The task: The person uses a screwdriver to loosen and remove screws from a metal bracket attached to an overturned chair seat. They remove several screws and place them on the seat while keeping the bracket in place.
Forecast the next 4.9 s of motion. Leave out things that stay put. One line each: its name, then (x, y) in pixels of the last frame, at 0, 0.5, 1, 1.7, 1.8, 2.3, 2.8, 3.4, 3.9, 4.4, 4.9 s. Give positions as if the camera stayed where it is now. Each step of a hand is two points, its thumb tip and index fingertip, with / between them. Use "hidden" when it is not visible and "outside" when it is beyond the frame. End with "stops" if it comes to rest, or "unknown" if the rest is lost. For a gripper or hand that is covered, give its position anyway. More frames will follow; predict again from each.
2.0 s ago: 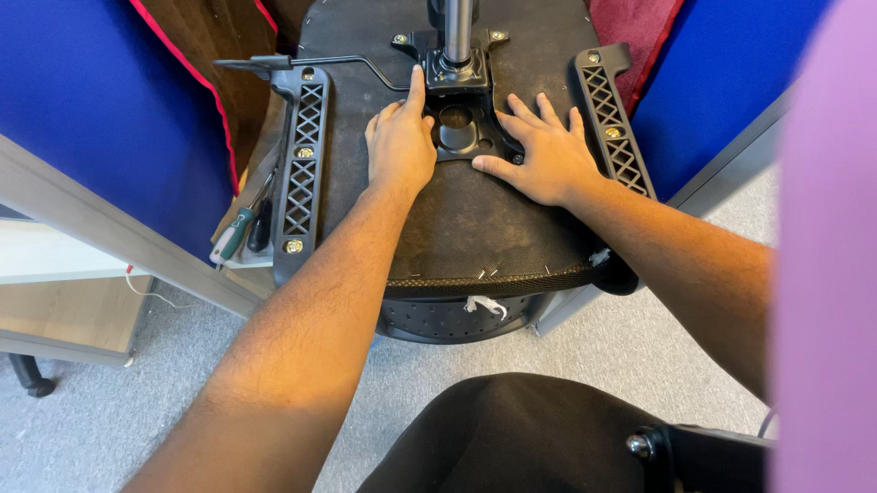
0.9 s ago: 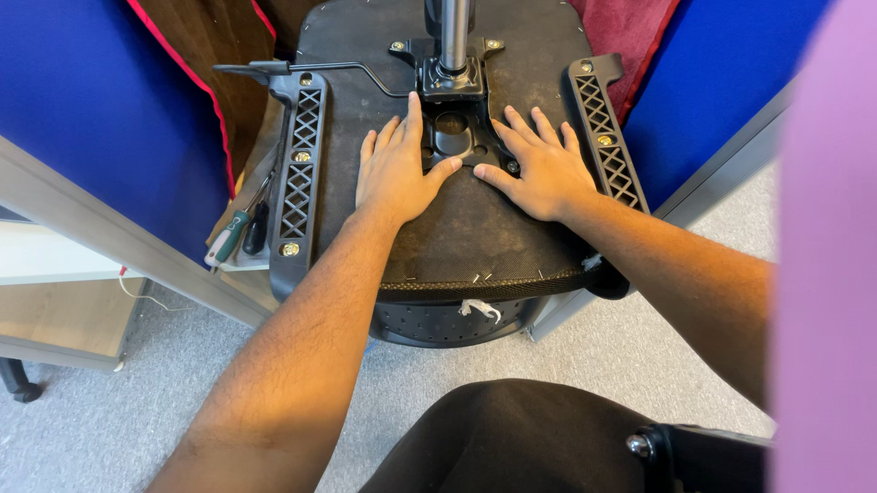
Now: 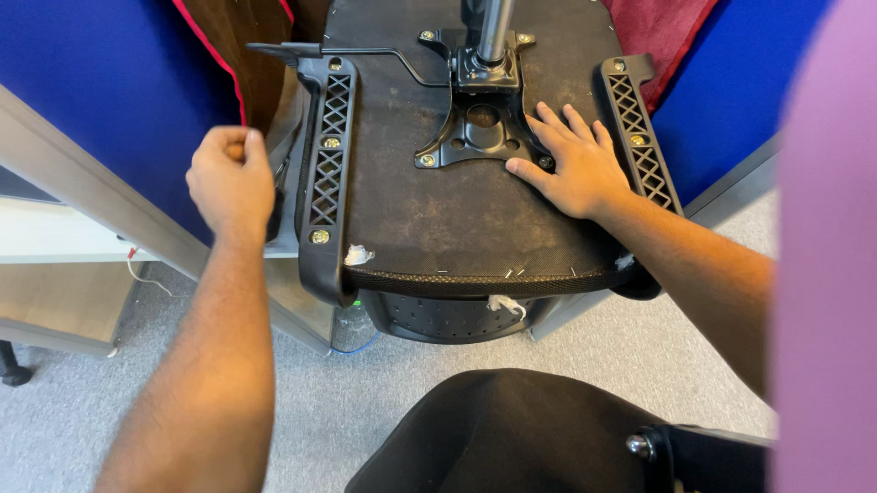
teal-handled screwdriver: (258, 208) (254, 205) (258, 205) (189, 104) (240, 108) (541, 85) (648, 49) (628, 57) (624, 51) (628, 52) (631, 46)
left hand: (259, 139)/(253, 140) (255, 226)/(240, 208) (258, 239)/(242, 214) (172, 149)/(170, 124) (214, 133)/(208, 106) (550, 60)/(518, 12) (527, 148)/(528, 120) (553, 177)/(543, 152) (554, 175)/(551, 157) (565, 173)/(557, 162) (569, 172)/(557, 163)
right hand: (510, 168)/(529, 116) (508, 166)/(532, 114) (511, 164)/(535, 111) (519, 160)/(542, 108) (521, 157)/(542, 100) (527, 109)/(532, 39) (643, 41)/outside (613, 80)/outside (603, 60)/outside (593, 58)/outside (612, 40)/outside

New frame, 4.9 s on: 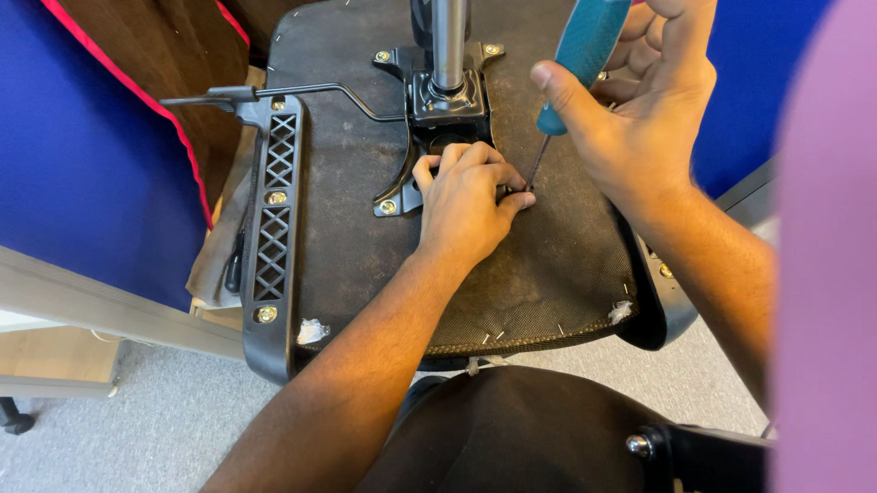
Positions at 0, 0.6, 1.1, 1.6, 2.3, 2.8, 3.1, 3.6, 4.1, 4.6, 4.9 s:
right hand: (553, 75)/(626, 7) (578, 65)/outside (569, 57)/outside (588, 44)/outside (585, 51)/(612, 22) (590, 37)/(608, 12) (577, 47)/(607, 13) (602, 50)/(630, 2) (583, 44)/outside (595, 48)/(616, 14) (588, 33)/(607, 6)

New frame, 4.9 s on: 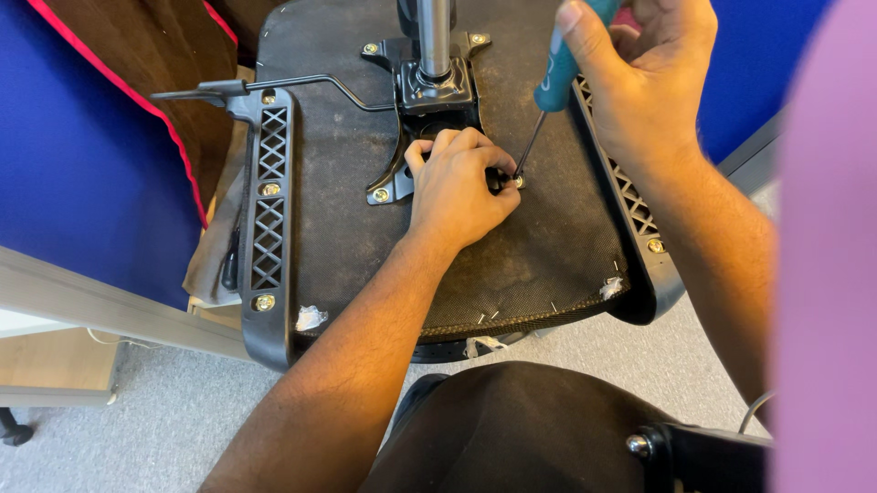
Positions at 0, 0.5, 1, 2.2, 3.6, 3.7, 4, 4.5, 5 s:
teal-handled screwdriver: (562, 71) (549, 77) (543, 73) (559, 70) (542, 82) (542, 79) (546, 77) stops
left hand: (509, 189)/(508, 177) (511, 190)/(506, 178) (518, 188)/(507, 177) (520, 187)/(509, 173) (526, 192)/(512, 181) (526, 193)/(511, 181) (521, 188)/(500, 184) (633, 270)/(686, 330) (769, 349)/outside
right hand: (571, 10)/outside (575, 26)/outside (554, 21)/outside (572, 19)/outside (520, 68)/outside (517, 70)/outside (523, 69)/outside stops

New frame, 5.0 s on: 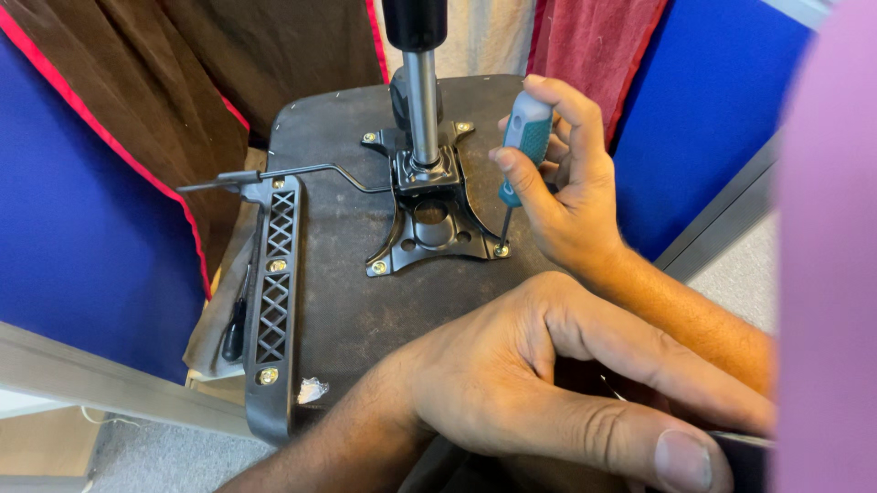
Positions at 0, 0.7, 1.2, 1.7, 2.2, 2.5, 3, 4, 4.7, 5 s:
left hand: (668, 406)/(763, 472) (609, 402)/(696, 430) (506, 216)/(503, 216) (518, 251)/(502, 242) (515, 259)/(496, 252) (507, 257)/(497, 252) stops
right hand: (501, 159)/(540, 95) (494, 162)/(532, 87) (490, 173)/(538, 95) (499, 158)/(533, 93) (498, 158)/(535, 99) (509, 158)/(544, 96) (498, 145)/(529, 79) (493, 151)/(526, 84) (517, 149)/(534, 90) (496, 145)/(529, 89)

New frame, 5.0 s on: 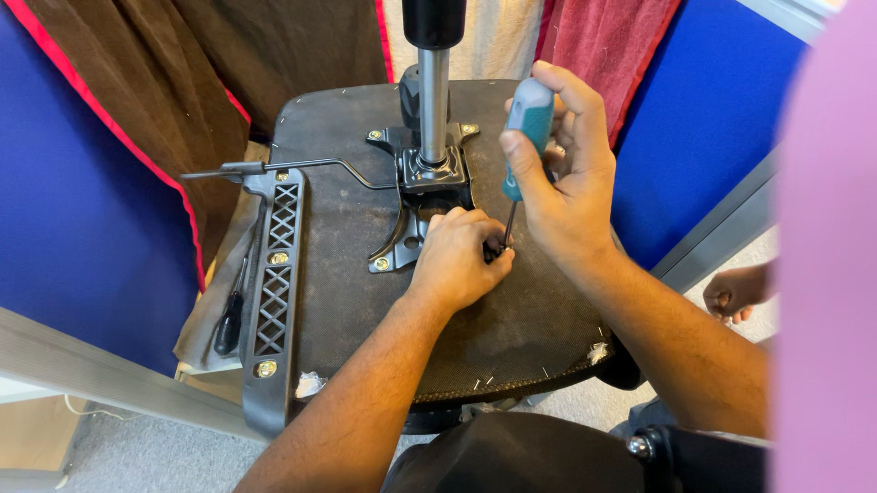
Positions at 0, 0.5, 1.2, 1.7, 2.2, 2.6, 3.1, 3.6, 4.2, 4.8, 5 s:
teal-handled screwdriver: (522, 159) (526, 160) (526, 158) (529, 157) (529, 154) (536, 153) (538, 156) (557, 138) (534, 214) (526, 215) (523, 213)
right hand: (509, 138)/(545, 83) (529, 142)/(552, 86) (524, 135)/(554, 72) (519, 137)/(553, 82) (516, 131)/(553, 66) (538, 133)/(573, 67) (513, 144)/(561, 63) (554, 119)/(623, 48) (511, 211)/(522, 153) (510, 225)/(511, 176) (510, 224)/(512, 178)

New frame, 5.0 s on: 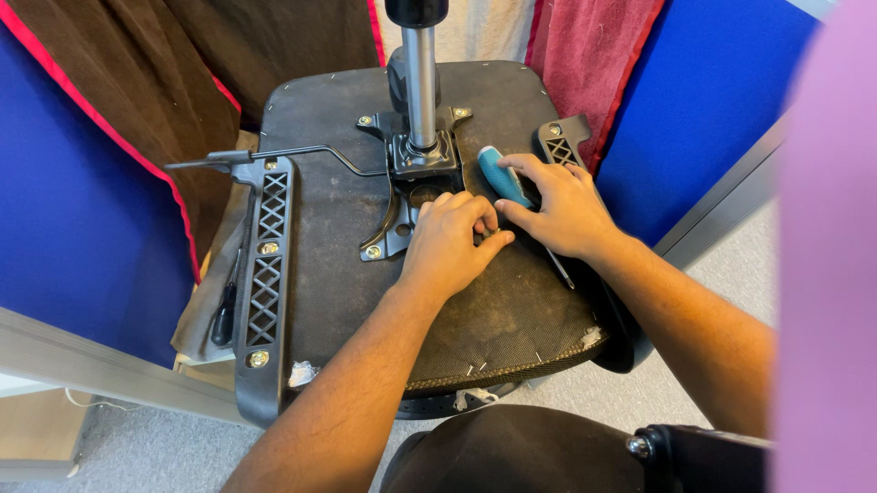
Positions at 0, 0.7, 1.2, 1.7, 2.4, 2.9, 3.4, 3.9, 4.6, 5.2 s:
left hand: (506, 240)/(493, 229) (499, 240)/(499, 230) (505, 242)/(497, 231) (504, 242)/(498, 230) (502, 243)/(496, 223) (500, 239)/(495, 224) (504, 237)/(496, 224) (506, 235)/(492, 224) (506, 236)/(496, 225) (504, 221)/(487, 218)
right hand: (504, 209)/(505, 161) (502, 209)/(505, 161) (500, 209)/(504, 161) (501, 209)/(504, 160) (513, 217)/(508, 201) (511, 222)/(512, 210) (510, 222)/(510, 208) (514, 214)/(514, 197) (514, 216)/(511, 200) (511, 224)/(510, 209)

